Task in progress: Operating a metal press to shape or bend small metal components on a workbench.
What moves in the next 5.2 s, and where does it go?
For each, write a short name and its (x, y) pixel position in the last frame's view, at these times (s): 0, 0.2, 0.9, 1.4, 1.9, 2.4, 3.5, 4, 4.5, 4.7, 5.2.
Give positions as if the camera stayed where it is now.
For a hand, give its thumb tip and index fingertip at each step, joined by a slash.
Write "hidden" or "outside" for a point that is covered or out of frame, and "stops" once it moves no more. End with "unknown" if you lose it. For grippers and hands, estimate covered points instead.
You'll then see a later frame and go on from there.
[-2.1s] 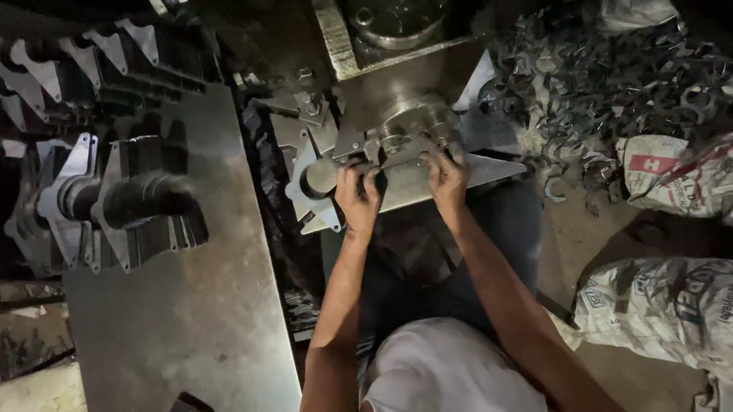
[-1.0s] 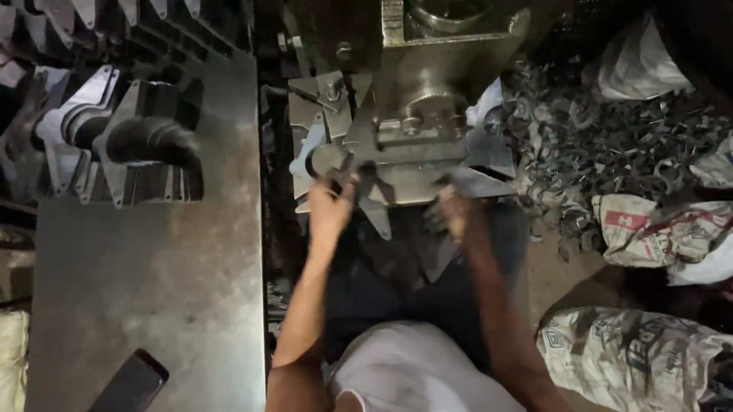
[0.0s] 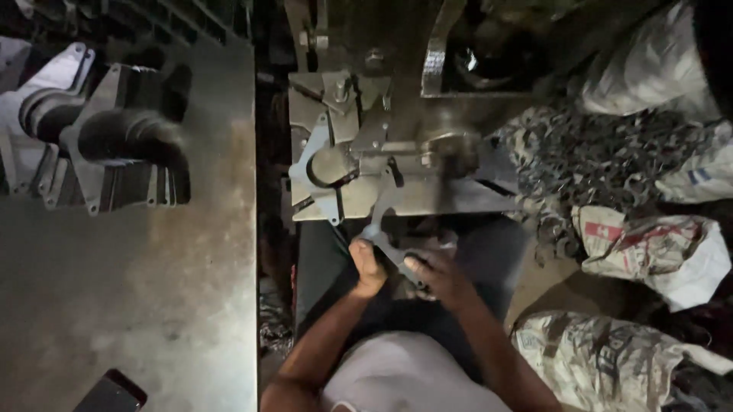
notched steel bracket plate: (378, 227) (391, 213) (389, 167) (385, 160) (412, 164) (413, 175) (432, 156) (422, 147) (424, 157) (425, 156) (420, 152)
notched steel bracket plate: (301, 172) (301, 172) (301, 172) (301, 172) (301, 172) (301, 172) (301, 172) (301, 172) (301, 172) (301, 172) (311, 139)
left hand: (371, 243)/(378, 239) (374, 217)/(387, 222) (383, 198)/(394, 194) (380, 201)/(383, 210) (377, 160)/(385, 149) (402, 178)/(404, 172) (422, 164)/(439, 144) (398, 175)/(379, 150) (387, 164)/(385, 157) (388, 164)/(387, 159) (314, 159)/(294, 135)
right hand: (410, 258)/(401, 258) (415, 243)/(411, 238) (414, 184)/(410, 184) (408, 173)/(402, 180) (439, 168)/(431, 158) (425, 185)/(426, 166) (441, 167)/(457, 154) (437, 173)/(440, 156) (444, 165)/(445, 153) (445, 162)/(444, 148) (438, 157)/(441, 152)

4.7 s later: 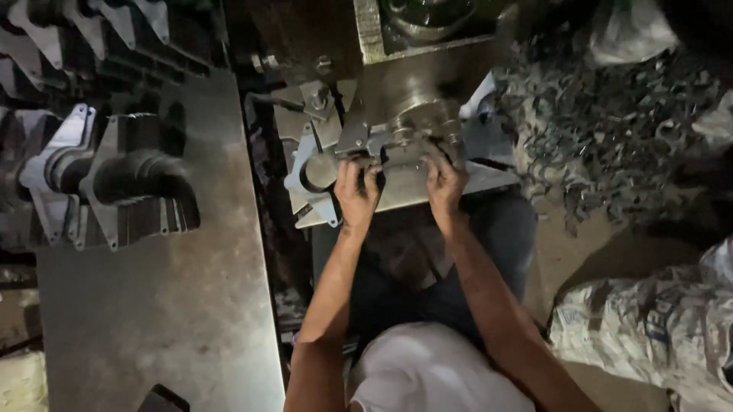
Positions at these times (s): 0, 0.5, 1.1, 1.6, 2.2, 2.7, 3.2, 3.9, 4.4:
notched steel bracket plate: (294, 180) (295, 156) (343, 183) (351, 168) (370, 174) (373, 181) (389, 189) (400, 184) (416, 152)
left hand: (372, 167)/(369, 162) (305, 173)/(281, 153) (336, 188)/(323, 187) (355, 183)/(354, 184) (363, 212)/(348, 196) (346, 169)/(347, 166) (377, 196)/(376, 195) (388, 204)/(383, 193) (397, 148)/(400, 133)
right hand: (431, 154)/(427, 140) (423, 150)/(427, 144) (432, 186)/(424, 190) (385, 186)/(388, 202) (417, 174)/(392, 201) (424, 182)/(418, 188) (397, 191)/(393, 182) (390, 178)/(403, 145) (414, 165)/(439, 144)

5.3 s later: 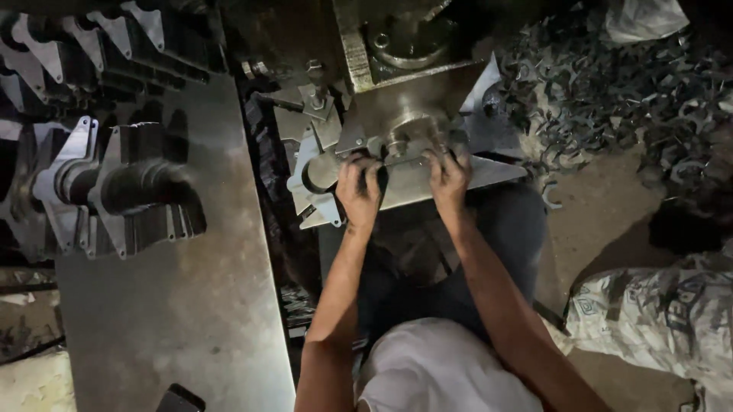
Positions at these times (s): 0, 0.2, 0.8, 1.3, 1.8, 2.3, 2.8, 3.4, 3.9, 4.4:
notched steel bracket plate: (403, 158) (399, 151) (475, 160) hidden hidden hidden hidden hidden hidden hidden
notched steel bracket plate: (295, 182) (295, 182) (302, 186) (337, 172) (334, 173) (372, 166) (373, 191) (387, 175) (377, 144) (379, 159)
left hand: (372, 165)/(372, 164) (354, 168)/(333, 153) (307, 180)/(294, 178) (329, 176)/(336, 189) (347, 209)/(343, 208) (345, 180)/(347, 164) (366, 191)/(368, 187) (374, 201)/(378, 185) (366, 171)/(351, 149) (345, 177)/(343, 176)
right hand: (430, 155)/(431, 147) (425, 151)/(442, 134) (468, 173)/(472, 170) (363, 187)/(359, 199) (364, 176)/(361, 189) (400, 166)/(392, 159) (384, 188)/(379, 182) (391, 184)/(418, 144) (399, 174)/(413, 151) (411, 167)/(403, 153)

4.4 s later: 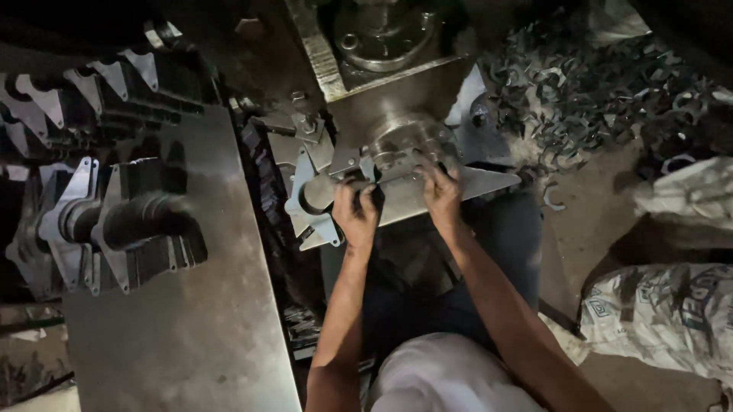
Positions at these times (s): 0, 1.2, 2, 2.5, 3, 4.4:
notched steel bracket plate: (293, 204) (369, 203) (353, 175) (391, 186) (381, 207) (410, 186)
left hand: (364, 185)/(363, 184) (365, 203)/(361, 212) (365, 212)/(363, 211) (378, 202)/(370, 184) (364, 192)/(364, 188) (404, 211)/(408, 195)
right hand: (428, 170)/(419, 157) (410, 213)/(410, 222) (385, 182)/(381, 193) (422, 189)/(414, 191) (406, 236)/(397, 222) (416, 186)/(433, 153)

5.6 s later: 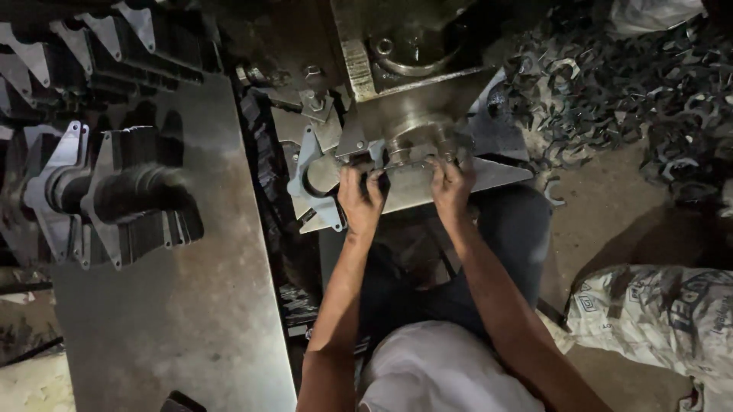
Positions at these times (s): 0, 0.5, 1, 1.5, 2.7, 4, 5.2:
notched steel bracket plate: (403, 159) (388, 131) hidden hidden hidden hidden hidden
notched steel bracket plate: (297, 187) (290, 159) (366, 183) (353, 160) (390, 163) (398, 130) (395, 147)
left hand: (373, 172)/(369, 167) (278, 169)/(278, 175) (357, 180)/(347, 182) (358, 182)/(363, 189) (371, 163)/(375, 160) (388, 156)/(370, 134) (359, 161)/(348, 152)
right hand: (434, 161)/(435, 154) (423, 134)/(431, 135) (402, 198)/(401, 195) (384, 179)/(384, 193) (406, 193)/(396, 190) (421, 160)/(433, 141) (418, 148)/(431, 130)

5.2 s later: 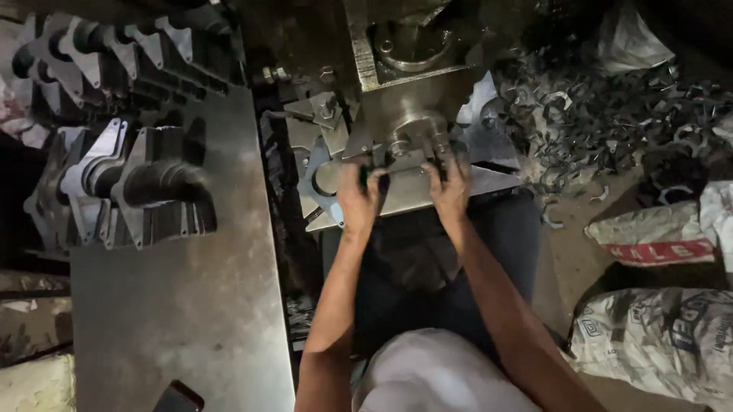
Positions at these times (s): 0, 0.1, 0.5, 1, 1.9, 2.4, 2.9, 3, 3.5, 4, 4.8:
notched steel bracket plate: (407, 160) (408, 161) (487, 130) hidden hidden hidden hidden hidden hidden hidden hidden
notched steel bracket plate: (306, 185) (311, 168) (304, 169) (377, 169) (396, 184) (389, 190) (399, 193) (400, 194) (427, 176) (403, 165) (412, 178)
left hand: (372, 173)/(362, 163) (343, 176)/(322, 160) (285, 173)/(287, 181) (372, 176)/(374, 189) (370, 207)/(356, 195) (365, 174)/(365, 166) (393, 194)/(398, 187) (395, 193)/(400, 185) (418, 183)/(434, 163) (389, 193)/(363, 168) (377, 179)/(376, 180)
right hand: (428, 163)/(439, 147) (428, 160)/(445, 143) (496, 138)/(503, 140) (404, 188)/(399, 201) (422, 181)/(399, 195) (430, 189)/(415, 184) (417, 199)/(412, 182) (416, 201)/(412, 183) (442, 176)/(449, 164) (434, 182)/(436, 168) (437, 175)/(438, 168)

